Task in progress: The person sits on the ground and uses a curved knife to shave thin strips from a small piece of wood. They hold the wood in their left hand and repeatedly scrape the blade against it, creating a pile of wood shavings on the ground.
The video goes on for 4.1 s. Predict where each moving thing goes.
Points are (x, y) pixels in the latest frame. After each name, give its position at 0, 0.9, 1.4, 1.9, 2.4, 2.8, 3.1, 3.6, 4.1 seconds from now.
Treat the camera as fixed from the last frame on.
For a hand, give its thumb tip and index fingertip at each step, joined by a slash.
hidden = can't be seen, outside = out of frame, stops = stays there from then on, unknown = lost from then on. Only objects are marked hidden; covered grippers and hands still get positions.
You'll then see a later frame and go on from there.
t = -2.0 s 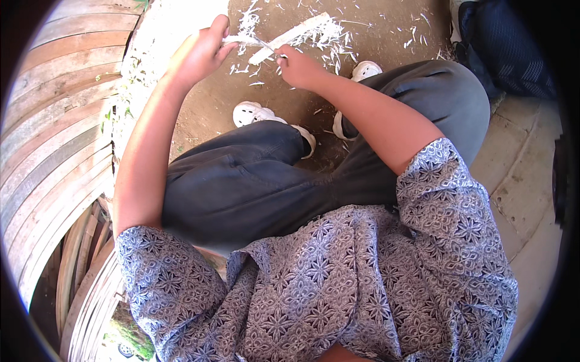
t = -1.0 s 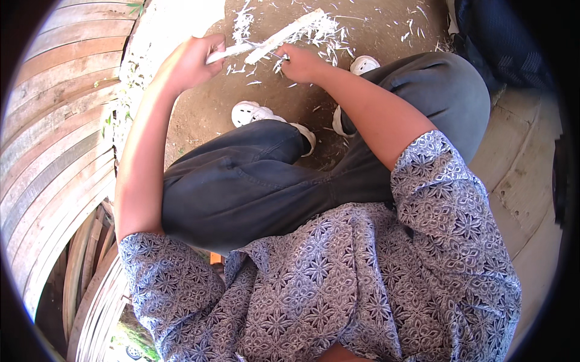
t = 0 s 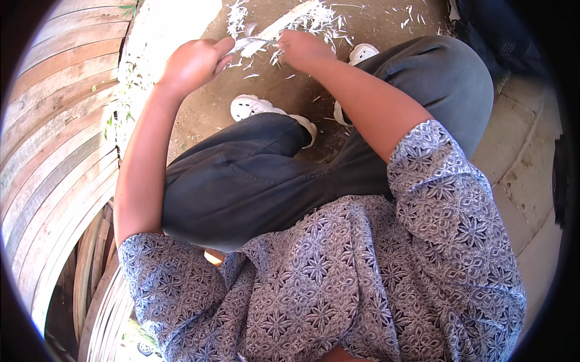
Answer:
curved metal knife: (270, 42) (309, 48) (257, 45) (266, 43) (308, 45) (263, 47) (314, 45) (310, 47) (294, 46)
left hand: (228, 59)/(222, 52) (228, 61)/(222, 56) (226, 62)/(222, 57) (223, 63)/(235, 58) (223, 69)/(237, 62) (217, 67)/(228, 59) (216, 67)/(222, 61) (216, 70)/(226, 63) (223, 74)/(233, 69)
right hand: (289, 46)/(292, 44) (302, 46)/(306, 48) (263, 49)/(265, 48) (269, 44)/(276, 43) (305, 45)/(313, 47) (264, 52)/(273, 50) (310, 46)/(318, 46) (308, 48)/(315, 47) (299, 49)/(309, 47)

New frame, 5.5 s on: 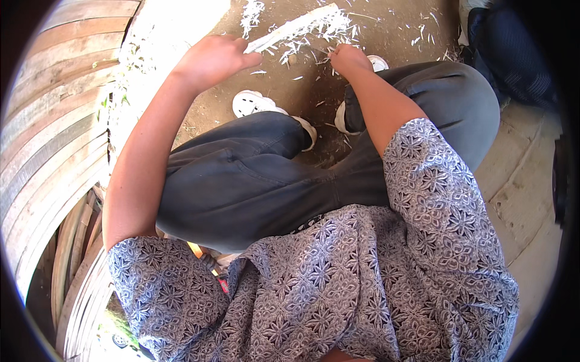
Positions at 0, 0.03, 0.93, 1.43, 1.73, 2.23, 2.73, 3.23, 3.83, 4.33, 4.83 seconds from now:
curved metal knife: (325, 52) (322, 49) (257, 42) (284, 38) (265, 44) (275, 37) (305, 39) (298, 21) (271, 39) (279, 36) (304, 50)
left hand: (233, 59)/(246, 57) (233, 59)/(247, 56) (233, 65)/(247, 62) (234, 67)/(247, 62) (235, 71)/(246, 67) (233, 67)/(246, 62) (231, 62)/(246, 58) (229, 52)/(241, 46) (229, 55)/(243, 52) (229, 56)/(245, 52) (236, 64)/(252, 62)
right hand: (327, 54)/(336, 56) (321, 49)/(330, 52) (260, 46)/(272, 51) (290, 43)/(300, 47) (269, 45)/(282, 49) (278, 41)/(289, 44) (305, 43)/(314, 46) (301, 27)/(307, 34) (273, 43)/(283, 46) (284, 38)/(293, 39) (307, 48)/(315, 48)

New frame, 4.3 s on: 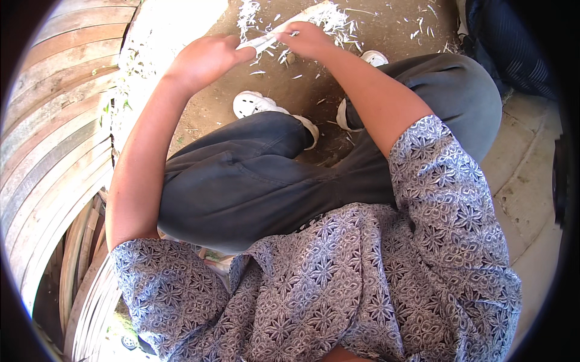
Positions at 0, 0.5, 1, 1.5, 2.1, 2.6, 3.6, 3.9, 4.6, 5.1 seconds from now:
curved metal knife: (275, 36) (301, 49) (259, 45) (260, 44) (307, 37) (315, 50) (256, 39) (297, 44) (294, 40) (281, 40)
left hand: (225, 60)/(240, 55) (232, 68)/(248, 65) (233, 69)/(248, 65) (228, 66)/(244, 62) (226, 62)/(241, 58) (227, 61)/(233, 55) stops
right hand: (280, 38)/(289, 39) (303, 47)/(312, 46) (264, 46)/(275, 48) (268, 42)/(279, 46) (312, 40)/(319, 41) (314, 47)/(321, 48) (259, 40)/(270, 43) (298, 46)/(310, 47) (304, 45)/(316, 48) (280, 43)/(292, 46)

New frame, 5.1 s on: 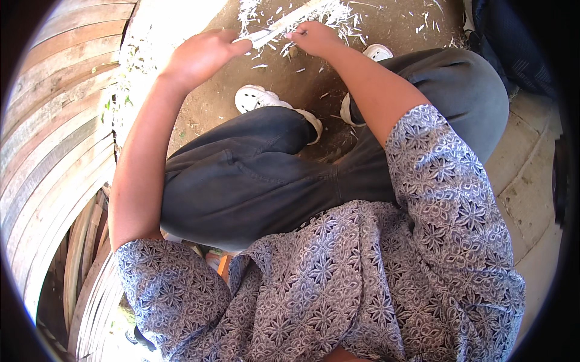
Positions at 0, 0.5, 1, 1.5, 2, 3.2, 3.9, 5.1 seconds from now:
curved metal knife: (283, 33) (326, 38) (308, 45) (291, 36) (303, 41) (285, 34) stops
left hand: (225, 54)/(238, 49) (223, 56)/(231, 50) (232, 54)/(226, 44) (238, 48)/(232, 38) (235, 47)/(230, 37) (241, 42)/(223, 42) (238, 46)/(219, 48) (239, 45)/(220, 47)
right hand: (282, 37)/(295, 39) (324, 38)/(330, 40) (308, 44)/(317, 45) (297, 39)/(304, 40) (304, 43)/(309, 45) (307, 53)/(301, 40) (305, 46)/(298, 37) (305, 46)/(298, 37)

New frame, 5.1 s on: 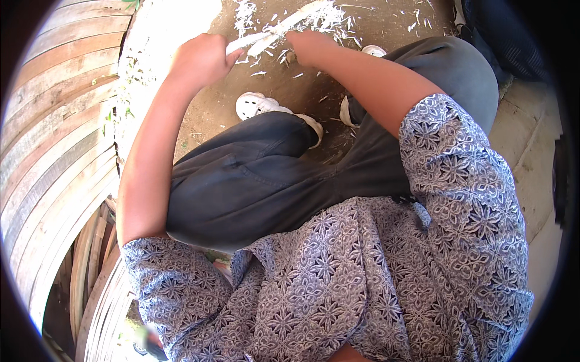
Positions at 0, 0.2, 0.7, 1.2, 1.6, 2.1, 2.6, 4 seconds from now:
small pale wood piece: (237, 43) (237, 43) (239, 44) (237, 49) (239, 50) (253, 48) (251, 49) (247, 48)
left hand: (238, 53)/(219, 55) (237, 52)/(220, 53) (241, 53)/(222, 53) (237, 59)/(220, 60) (241, 61)/(220, 60) (253, 63)/(231, 63) (250, 59)/(228, 64) (245, 59)/(226, 57)
right hand: (301, 51)/(294, 42) (297, 49)/(291, 42) (300, 48)/(291, 40) (282, 40)/(281, 38) (290, 40)/(291, 39) (299, 50)/(295, 40) (299, 42)/(295, 38) (282, 45)/(278, 38)

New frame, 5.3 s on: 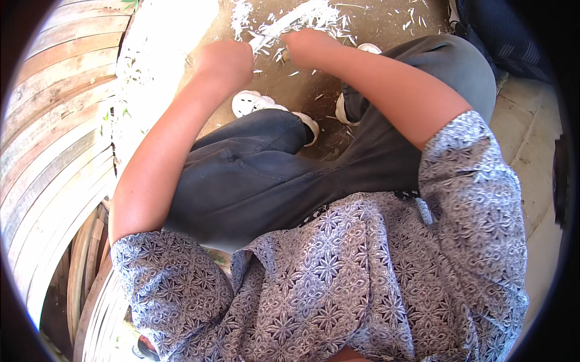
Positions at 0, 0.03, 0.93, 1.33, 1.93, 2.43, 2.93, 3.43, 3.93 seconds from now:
small pale wood piece: (255, 43) (252, 43) (245, 50) (250, 48) (240, 45) (251, 45) (246, 51) (247, 48) (249, 46)
curved metal knife: (278, 37) (276, 36) (273, 43) (275, 47) (268, 42) (266, 40) (267, 46) (257, 40) (262, 40)
left hand: (250, 58)/(232, 66) (248, 59)/(231, 67) (243, 56)/(225, 64) (248, 59)/(229, 65) (237, 54)/(222, 60) (248, 59)/(231, 64) (243, 63)/(227, 64) (242, 61)/(227, 62) (244, 58)/(231, 61)
right hand: (296, 51)/(291, 47) (293, 51)/(286, 45) (289, 51)/(283, 45) (288, 54)/(281, 49) (288, 51)/(280, 46) (293, 54)/(281, 44) (288, 56)/(273, 48) (279, 52)/(270, 49) (289, 52)/(280, 46)

